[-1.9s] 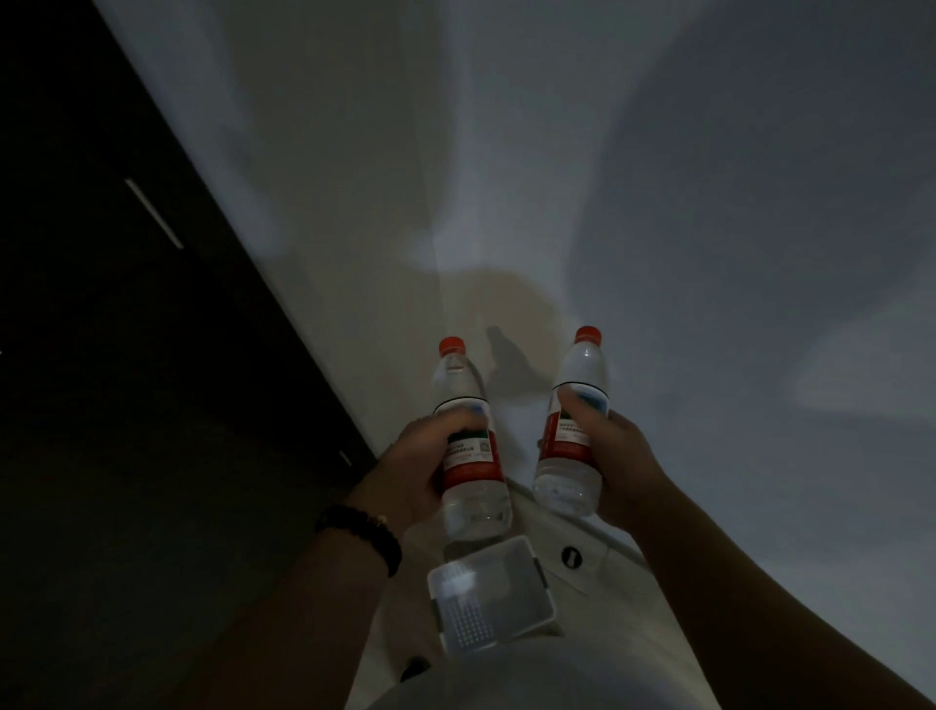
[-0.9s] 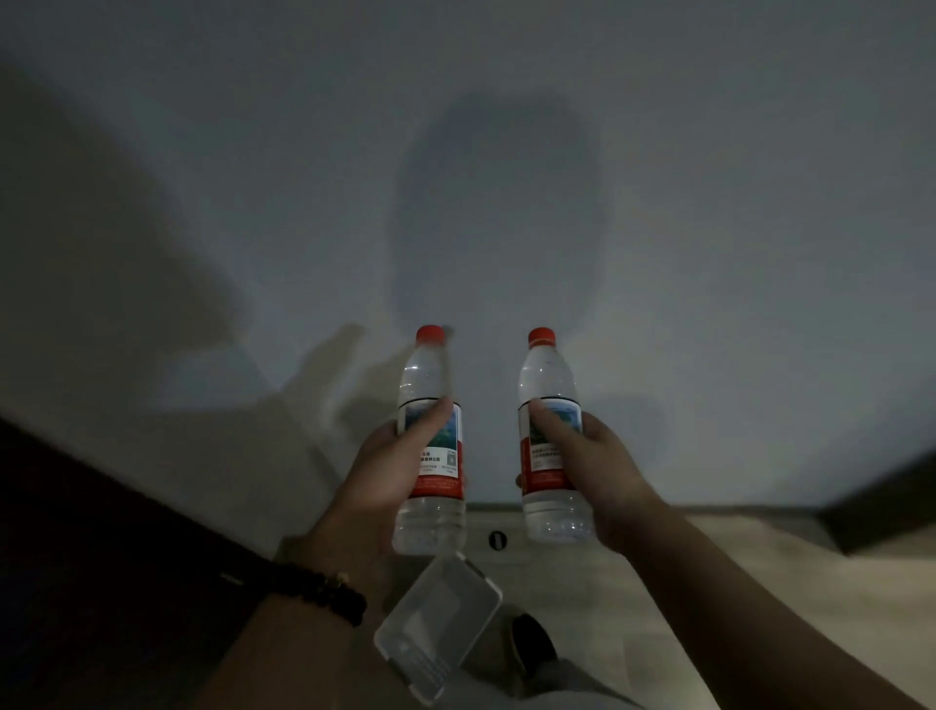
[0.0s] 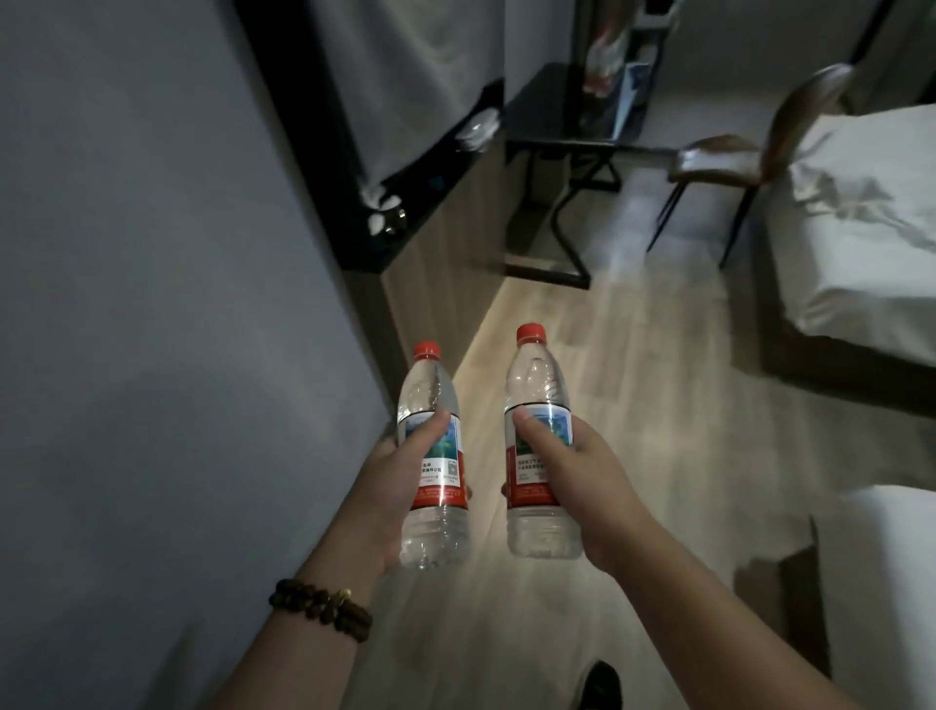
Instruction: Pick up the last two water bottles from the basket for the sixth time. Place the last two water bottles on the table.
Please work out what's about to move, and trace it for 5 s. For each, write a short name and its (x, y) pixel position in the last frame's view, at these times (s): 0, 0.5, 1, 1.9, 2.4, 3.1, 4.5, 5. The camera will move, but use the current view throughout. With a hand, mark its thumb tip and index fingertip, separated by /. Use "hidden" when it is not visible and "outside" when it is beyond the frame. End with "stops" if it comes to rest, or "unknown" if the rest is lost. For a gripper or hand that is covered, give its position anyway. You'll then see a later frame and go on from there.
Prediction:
red-capped water bottle: (431, 455) (634, 266) (665, 142) (683, 68) (674, 41) (630, 33) (609, 68) (606, 87)
red-capped water bottle: (538, 442) (731, 258) (748, 144) (729, 64) (711, 40) (651, 27) (607, 68) (605, 82)
left hand: (452, 416)/(452, 438) (660, 233)/(643, 265) (687, 117)/(672, 147) (697, 51)/(687, 70) (685, 27)/(678, 43) (634, 22)/(627, 37) (609, 62)/(602, 69) (607, 84)/(600, 85)
right hand: (517, 412)/(517, 424) (716, 228)/(710, 248) (740, 121)/(736, 146) (724, 50)/(719, 66) (706, 33)/(703, 41) (646, 20)/(644, 30) (610, 65)/(599, 68) (610, 83)/(598, 79)

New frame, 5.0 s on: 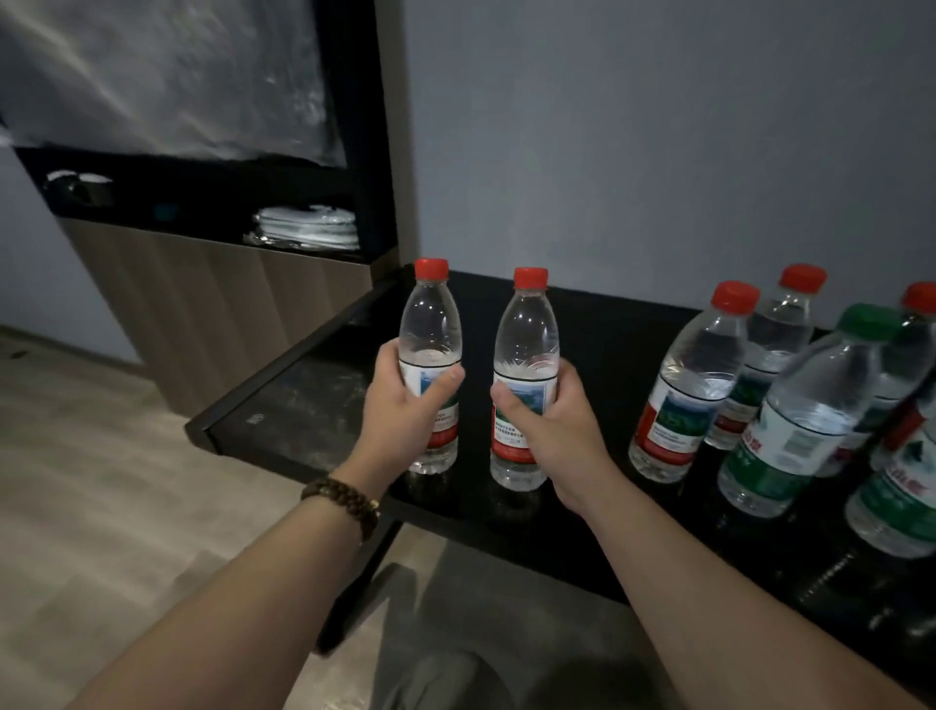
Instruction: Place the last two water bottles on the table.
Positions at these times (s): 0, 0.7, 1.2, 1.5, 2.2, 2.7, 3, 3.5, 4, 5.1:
red-capped water bottle: (430, 367) (418, 372) (432, 373) (440, 373) (441, 372) (451, 367) (454, 333) (456, 286) (467, 257) (474, 228)
red-capped water bottle: (524, 381) (525, 384) (529, 383) (527, 385) (526, 383) (517, 377) (510, 342) (498, 292) (500, 262) (502, 232)
left hand: (457, 370)/(424, 341) (440, 443)/(421, 380) (456, 461)/(429, 405) (473, 466)/(437, 406) (468, 464)/(431, 407) (473, 451)/(437, 407) (473, 413)/(441, 377) (470, 354)/(447, 333) (481, 314)/(458, 301) (484, 272)/(468, 260)
right hand: (492, 390)/(527, 354) (500, 450)/(523, 379) (502, 470)/(541, 403) (494, 481)/(538, 400) (492, 478)/(532, 419) (481, 466)/(527, 422) (475, 428)/(519, 392) (475, 362)/(513, 343) (478, 324)/(511, 309) (486, 280)/(513, 274)

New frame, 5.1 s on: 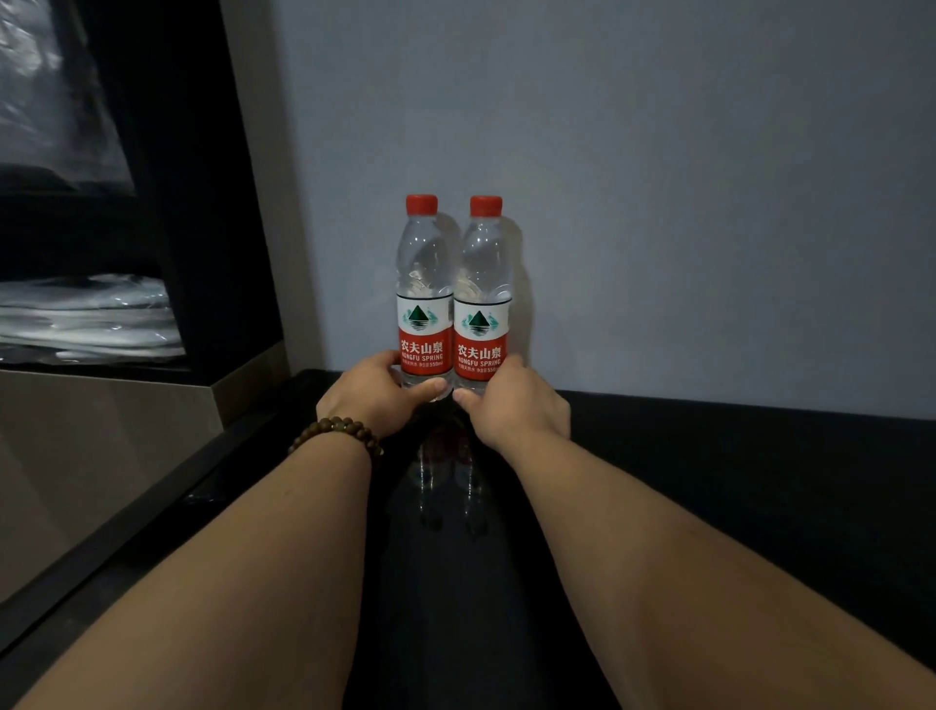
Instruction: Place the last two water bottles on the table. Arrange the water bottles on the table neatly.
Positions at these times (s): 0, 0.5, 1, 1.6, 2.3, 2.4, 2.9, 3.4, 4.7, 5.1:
red-capped water bottle: (481, 299) (480, 297) (519, 279) stops
red-capped water bottle: hidden hidden hidden hidden hidden hidden hidden outside outside (613, 677)
left hand: (450, 376)/(414, 354) (449, 385)/(398, 361) (403, 460)/(371, 419) unknown
right hand: (454, 389)/(501, 373) (447, 393)/(495, 376) (519, 551)/(551, 529) unknown

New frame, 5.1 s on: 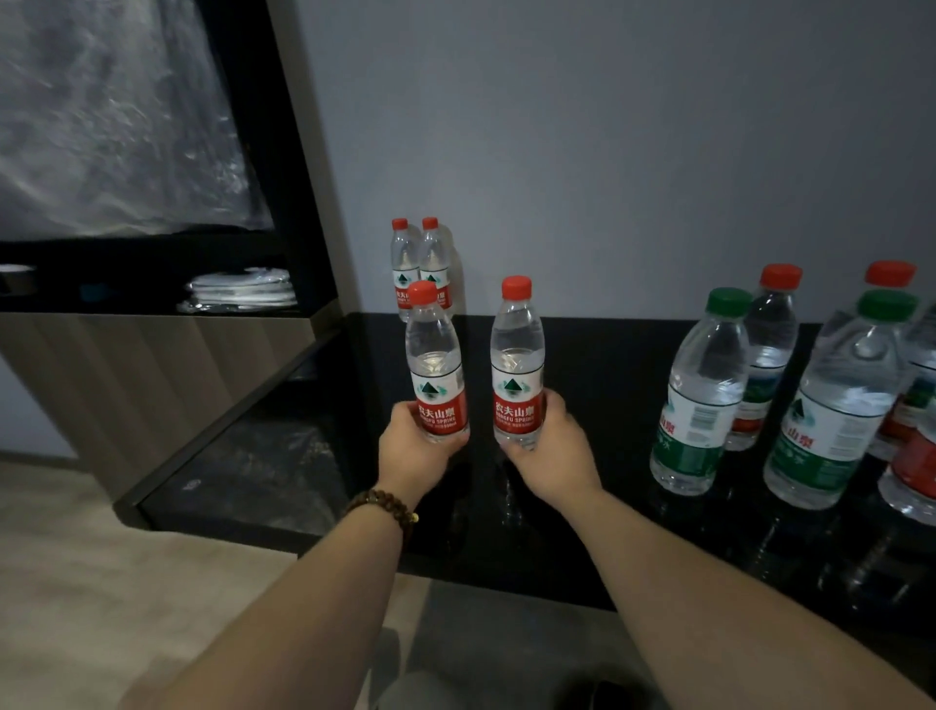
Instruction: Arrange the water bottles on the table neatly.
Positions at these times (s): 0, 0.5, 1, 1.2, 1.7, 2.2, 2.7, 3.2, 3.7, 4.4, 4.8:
red-capped water bottle: (434, 366) (450, 352) (455, 340) (456, 329) (460, 306) (463, 287) (462, 271) (460, 266) (462, 264) (462, 241) (462, 241)
red-capped water bottle: (516, 363) (502, 353) (504, 337) (504, 328) (500, 306) (498, 286) (493, 271) stops
left hand: (469, 436)/(425, 407) (478, 419)/(442, 396) (479, 409)/(446, 385) (481, 397)/(449, 375) (483, 362)/(455, 349) (484, 337)/(458, 329) (482, 319)/(457, 310) (473, 312)/(451, 303) (474, 310)/(457, 308) (437, 323)/(431, 321) (444, 253)/(432, 258)
right hand: (502, 447)/(536, 392) (490, 431)/(516, 393) (490, 413)/(523, 374) (488, 402)/(523, 368) (489, 373)/(516, 350) (488, 348)/(514, 332) (485, 328)/(509, 313) (479, 319)/(502, 309) (481, 314)/(505, 305) (476, 332)/(484, 325) (514, 261)/(535, 260)

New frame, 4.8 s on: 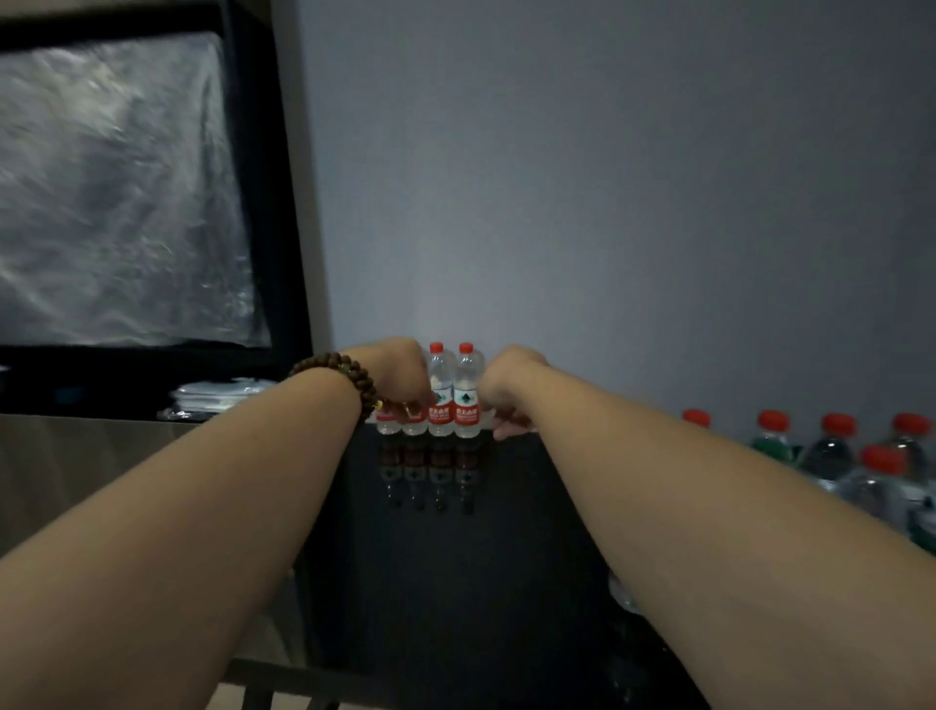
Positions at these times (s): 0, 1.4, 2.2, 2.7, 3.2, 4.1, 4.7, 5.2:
red-capped water bottle: (696, 420) (670, 482) (448, 478) (443, 478) (445, 483) (470, 483) stops
red-capped water bottle: hidden (751, 441) (521, 476) stops
left hand: (431, 396)/(420, 400) (679, 425)/(645, 421) (466, 415)/(446, 404) (463, 416)/(437, 411) (466, 431)/(439, 419) (449, 434)/(473, 420) (477, 436)/(472, 426) (493, 567)/(464, 519)
right hand: (487, 405)/(503, 403) (736, 417)/(755, 418) (515, 421)/(532, 415) (507, 422)/(520, 421) (512, 423)/(525, 420) (525, 440)/(507, 434) (522, 440)/(503, 431) (502, 535)/(552, 495)

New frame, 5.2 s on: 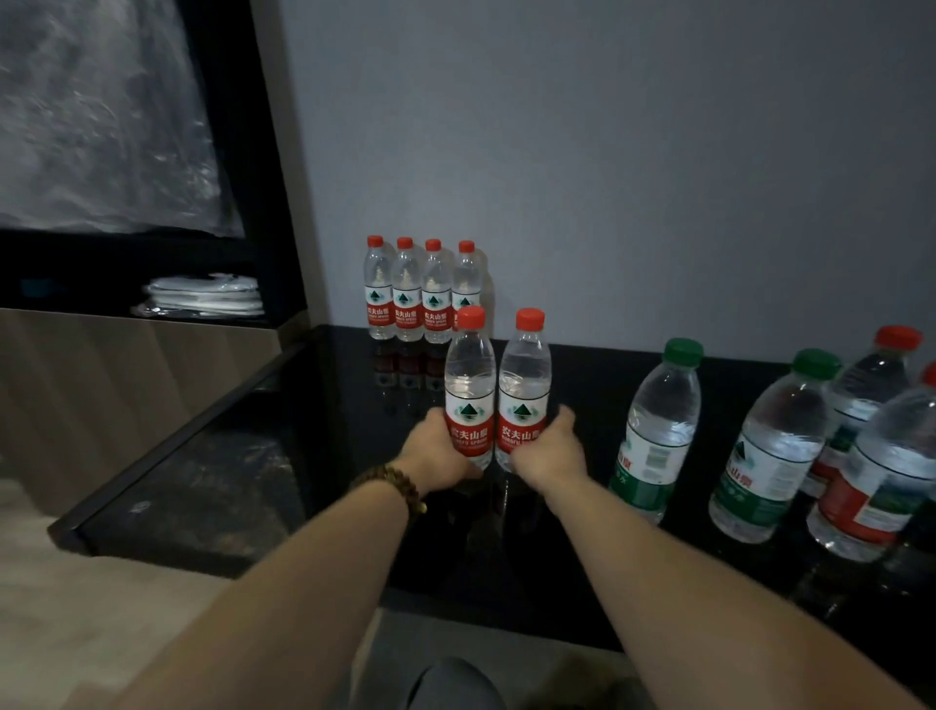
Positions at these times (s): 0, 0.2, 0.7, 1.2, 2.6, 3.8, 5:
red-capped water bottle: (469, 389) (471, 389) (477, 361) (485, 325) (494, 294) (489, 288) hidden
red-capped water bottle: (524, 391) (523, 392) (523, 366) (522, 330) (525, 297) (521, 293) hidden
left hand: (488, 476)/(460, 428) (494, 463)/(458, 434) (498, 427)/(463, 408) (503, 381)/(472, 370) (503, 344)/(483, 332) (459, 343)/(455, 332) (776, 267)/(733, 267)
right hand: (499, 445)/(557, 406) (501, 465)/(539, 431) (503, 426)/(540, 406) (507, 386)/(536, 377) (513, 342)/(535, 338) (496, 352)/(529, 344) (919, 270)/outside

